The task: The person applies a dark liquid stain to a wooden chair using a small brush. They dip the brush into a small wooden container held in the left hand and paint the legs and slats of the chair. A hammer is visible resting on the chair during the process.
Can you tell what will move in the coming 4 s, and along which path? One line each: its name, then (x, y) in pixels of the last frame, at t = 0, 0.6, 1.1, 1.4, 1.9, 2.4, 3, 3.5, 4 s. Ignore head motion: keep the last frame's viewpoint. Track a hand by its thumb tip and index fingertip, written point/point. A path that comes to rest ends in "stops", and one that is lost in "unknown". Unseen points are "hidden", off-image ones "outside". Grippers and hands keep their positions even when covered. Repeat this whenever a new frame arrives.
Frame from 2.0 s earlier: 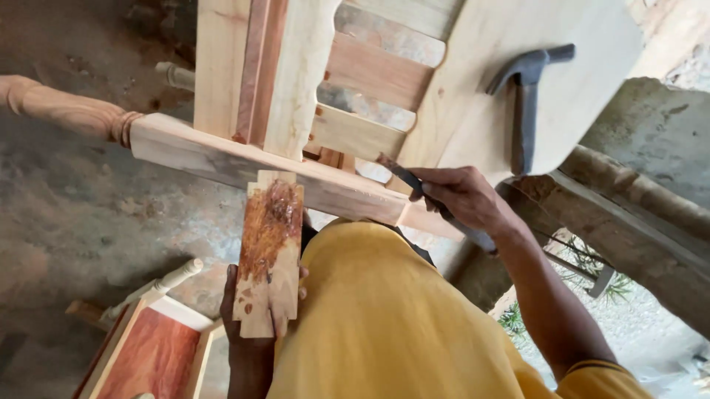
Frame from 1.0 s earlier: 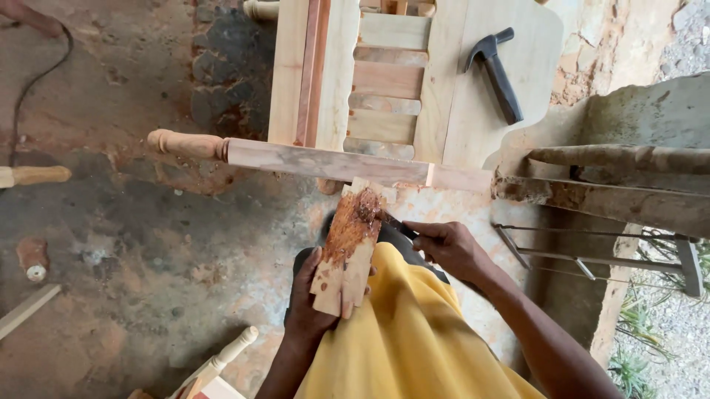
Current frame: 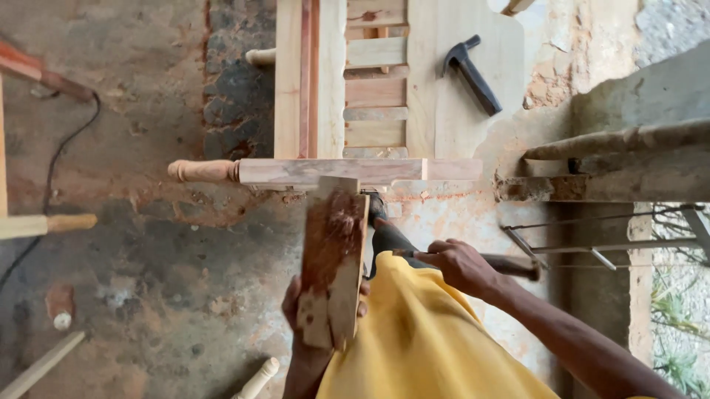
small wooden board smeared with brown paste: (333, 264) (350, 291) (379, 327) (369, 343) (323, 336) (215, 349) (129, 331) (81, 257) (46, 231)
narrow chisel with dark metal handle: (466, 262) (458, 250) (486, 267) (481, 287) (413, 315) (281, 329) (269, 282) (246, 233) (130, 209)
left hand: (293, 277)/(342, 255) (315, 296)/(352, 281) (343, 335)/(388, 317) (333, 352)/(379, 329) (290, 342)/(331, 320) (179, 359)/(223, 329) (95, 342)/(152, 308) (37, 275)/(91, 243) outside/(65, 217)
right hand: (439, 262)/(415, 256) (430, 256)/(412, 243) (461, 282)/(435, 282) (462, 300)/(439, 288) (389, 298)/(376, 272) (271, 331)/(245, 312) (269, 284)/(234, 270) (225, 240)/(192, 233) (124, 217)/(84, 204)

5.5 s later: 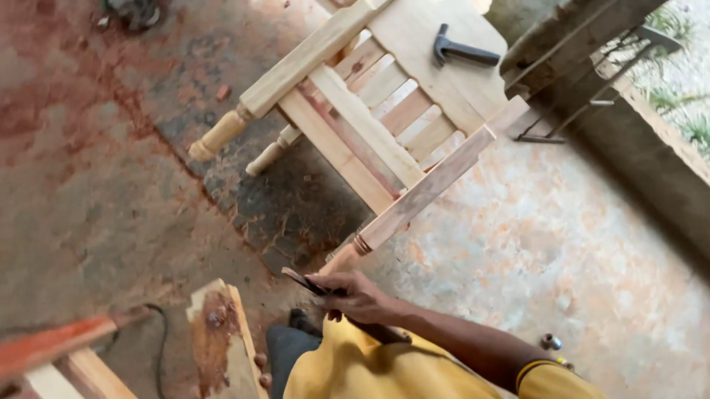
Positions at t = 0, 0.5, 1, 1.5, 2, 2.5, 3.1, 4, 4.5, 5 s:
small wooden board smeared with brown paste: hidden hidden (162, 231) (224, 165) (282, 108) (289, 96) (286, 78) (251, 82) (226, 107) (207, 118)
narrow chisel with dark metal handle: (346, 308) (274, 286) (263, 277) (281, 217) (375, 169) (366, 136) (348, 127) (364, 110) (356, 95) (355, 94)
right hand: (322, 302)/(307, 281) (271, 264)/(272, 258) (260, 254)/(266, 248) (279, 210)/(288, 202) (354, 155)/(351, 144) (339, 122)/(339, 118) (324, 114)/(325, 107) (366, 102)/(373, 97) (365, 85)/(377, 82) (363, 84)/(375, 79)

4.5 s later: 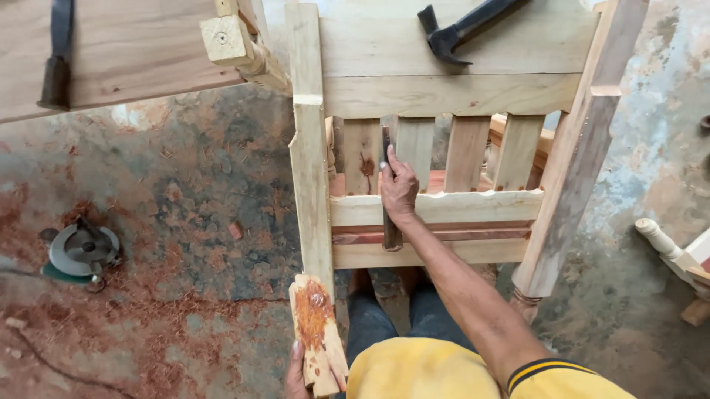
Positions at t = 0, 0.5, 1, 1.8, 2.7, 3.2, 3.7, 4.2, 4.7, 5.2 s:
small wooden board smeared with brown paste: (317, 334) (303, 333) (300, 333) (304, 331) (303, 328) (299, 331) (299, 325) (298, 318) (350, 285) (367, 283)
narrow chisel with dark metal handle: (389, 188) (382, 182) (382, 181) (393, 191) (393, 191) (384, 184) (387, 191) (394, 214) (470, 309) (479, 286)
left hand: (295, 346)/(313, 331) (280, 345)/(293, 333) (278, 343)/(290, 331) (281, 340)/(294, 328) (279, 336)/(296, 323) (277, 339)/(295, 326) (279, 331)/(297, 318) (273, 327)/(296, 311) (322, 283)/(353, 273) (341, 287)/(361, 276)
right hand: (383, 167)/(390, 147) (376, 160)/(380, 141) (376, 159)/(377, 141) (383, 165)/(382, 147) (385, 162)/(384, 146) (379, 162)/(381, 142) (379, 164)/(381, 146) (379, 176)/(380, 168) (447, 299)/(419, 274) (440, 287)/(419, 264)

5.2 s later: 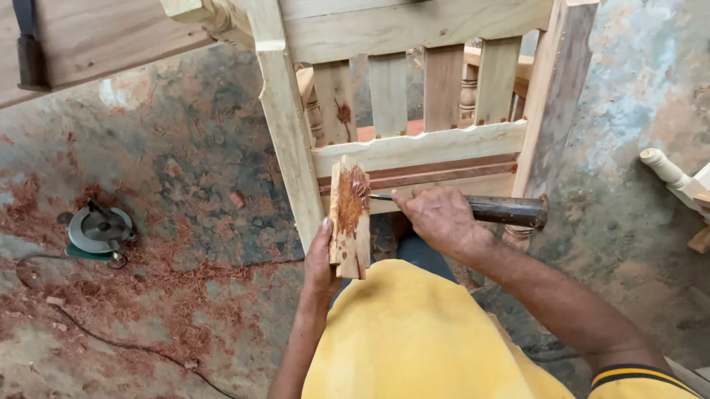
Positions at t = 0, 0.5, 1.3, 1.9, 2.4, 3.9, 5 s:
small wooden board smeared with brown paste: (351, 217) (355, 216) (338, 231) (330, 241) (333, 237) (343, 210) (341, 210)
narrow chisel with dark metal handle: (455, 206) (450, 208) (455, 149) (432, 114) (430, 114) (452, 172) (422, 173)
left hand: (325, 222)/(345, 212) (336, 220)/(351, 212) (319, 231)/(332, 222) (310, 241)/(321, 234) (314, 237)/(324, 229) (321, 212)/(341, 207) (325, 211)/(335, 202)
right hand: (418, 211)/(397, 192) (408, 216)/(393, 195) (446, 126)/(443, 107) (430, 95)/(434, 73) (426, 92)/(428, 75) (427, 164)/(408, 145) (402, 171)/(390, 152)

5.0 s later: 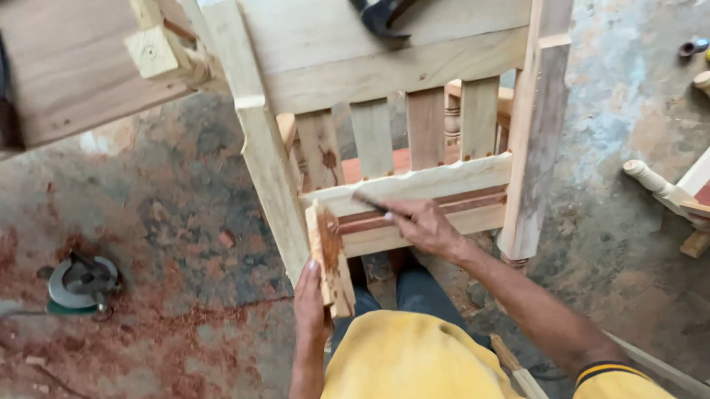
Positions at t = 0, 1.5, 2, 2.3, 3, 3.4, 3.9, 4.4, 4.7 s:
small wooden board smeared with brown paste: (331, 259) (313, 276) (313, 277) stops
narrow chisel with dark metal handle: (410, 219) (392, 160) (406, 168) (398, 159) (382, 156) (382, 153) (365, 163) (392, 150) (413, 146)
left hand: (314, 263)/(324, 250) (295, 279)/(304, 268) (294, 282)/(304, 270) stops
right hand: (390, 218)/(376, 199) (387, 136)/(386, 115) (393, 136)/(391, 120) (389, 134)/(387, 113) (375, 138)/(370, 115) (375, 137)/(371, 117) (358, 140)/(361, 119) (378, 136)/(373, 117) (391, 135)/(373, 113)

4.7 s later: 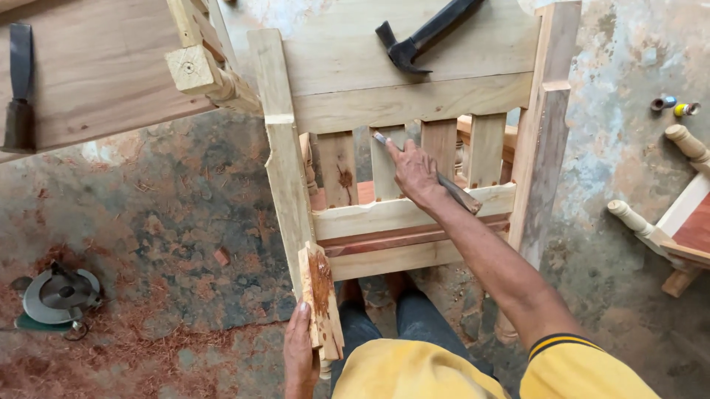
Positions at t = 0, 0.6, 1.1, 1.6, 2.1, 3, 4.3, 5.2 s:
small wooden board smeared with brown paste: (321, 300) (333, 289) (363, 270) (369, 269) (355, 278) (350, 281) (362, 277) (398, 261)
narrow chisel with dark metal handle: (426, 173) (438, 214) (466, 265) (459, 262) (486, 213) (468, 175) (513, 185) (489, 260)
left hand: (304, 306)/(315, 292) (309, 292)/(331, 280) (342, 275)/(356, 270) (354, 275)/(364, 264) (340, 279)/(348, 270) (337, 278)/(342, 270) (349, 274)/(354, 267) (386, 263)/(390, 252)
right hand: (405, 162)/(389, 141) (417, 202)/(410, 179) (429, 265)/(408, 244) (420, 265)/(401, 243) (475, 190)/(470, 172) (466, 152)/(466, 138) (488, 154)/(481, 148) (449, 260)/(432, 238)

